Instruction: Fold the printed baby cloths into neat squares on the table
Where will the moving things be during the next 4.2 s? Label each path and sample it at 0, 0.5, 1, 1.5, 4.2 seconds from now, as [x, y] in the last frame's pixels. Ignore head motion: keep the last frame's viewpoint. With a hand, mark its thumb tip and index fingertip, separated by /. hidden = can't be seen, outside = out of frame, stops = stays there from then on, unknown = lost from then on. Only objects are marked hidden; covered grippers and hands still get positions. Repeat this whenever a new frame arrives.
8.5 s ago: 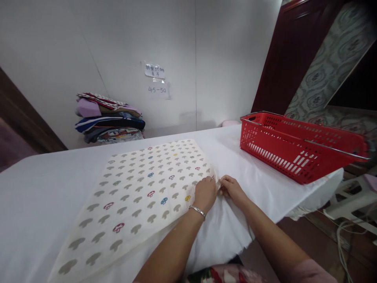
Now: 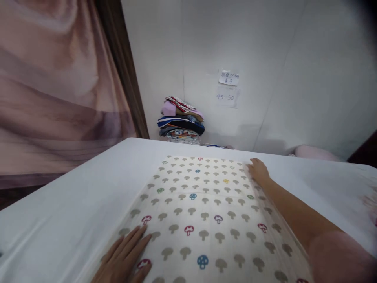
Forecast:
cream mushroom-print baby cloth: [205, 212] [206, 216] [208, 218] [202, 225] hidden
right hand: [250, 166]/[249, 162] [237, 180]/[236, 173] [244, 195]/[242, 186] [311, 280]/[295, 254] outside

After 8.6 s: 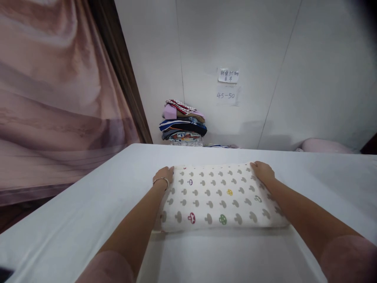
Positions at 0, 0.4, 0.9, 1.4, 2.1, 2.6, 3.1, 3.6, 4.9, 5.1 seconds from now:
cream mushroom-print baby cloth: [216, 195] [216, 194] [224, 199] [267, 234] [278, 260] [282, 269] [283, 278] [272, 270] [274, 277] [267, 270]
left hand: [174, 167]/[171, 172] [170, 171]/[165, 175] [171, 203]/[166, 204] outside [201, 236]/[198, 247] [209, 241]/[204, 247] [209, 241]/[203, 239] [205, 239]/[204, 240] [218, 253]/[219, 251] [201, 243]/[202, 245]
right hand: [252, 164]/[253, 168] [256, 170]/[259, 168] [283, 206]/[284, 195] [299, 230]/[290, 214] outside outside outside [237, 208]/[230, 205] [246, 205]/[240, 204] [236, 201]/[230, 196]

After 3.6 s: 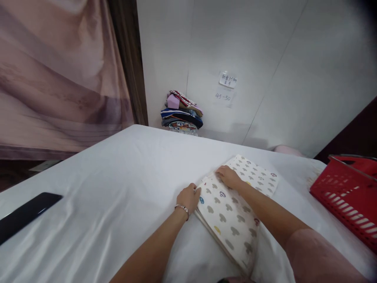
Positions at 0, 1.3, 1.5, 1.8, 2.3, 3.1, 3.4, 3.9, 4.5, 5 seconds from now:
cream mushroom-print baby cloth: [236, 204] [236, 205] [233, 205] [233, 205] [233, 200] stops
left hand: [199, 189]/[197, 191] [207, 192]/[207, 193] [196, 191]/[196, 193] [197, 192]/[196, 194] [197, 192]/[195, 194] [194, 196]/[192, 196] [201, 184]/[202, 183] [204, 184]/[203, 185] [202, 183]/[201, 184] [201, 187]/[200, 189]
right hand: [220, 176]/[216, 175] [226, 173]/[223, 174] [220, 172]/[216, 170] [219, 171]/[215, 166] [235, 165]/[236, 162] [228, 161]/[226, 158] [224, 166]/[221, 166] [225, 165]/[223, 166] [232, 166]/[228, 161] [253, 178]/[262, 169]

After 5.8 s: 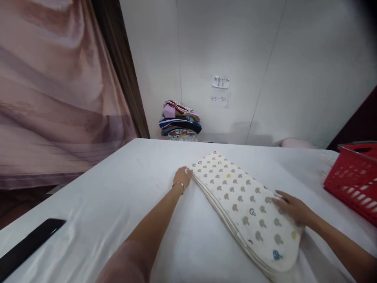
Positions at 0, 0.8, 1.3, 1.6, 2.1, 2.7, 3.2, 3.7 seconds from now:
cream mushroom-print baby cloth: [243, 200] [222, 186] [223, 190] [224, 191] [224, 193] [225, 194] [222, 192] [224, 190]
left hand: [191, 171]/[188, 169] [177, 200]/[170, 203] [176, 212]/[176, 203] [172, 213]/[175, 204] [174, 212]/[167, 217] [173, 191]/[171, 196] [170, 206]/[167, 210] [183, 205]/[186, 203]
right hand: [273, 198]/[274, 192] [252, 167]/[253, 159] [222, 209]/[218, 210] [214, 208]/[210, 207] [215, 209]/[211, 208] [211, 210]/[205, 203] [207, 213]/[204, 208] [211, 209]/[207, 207]

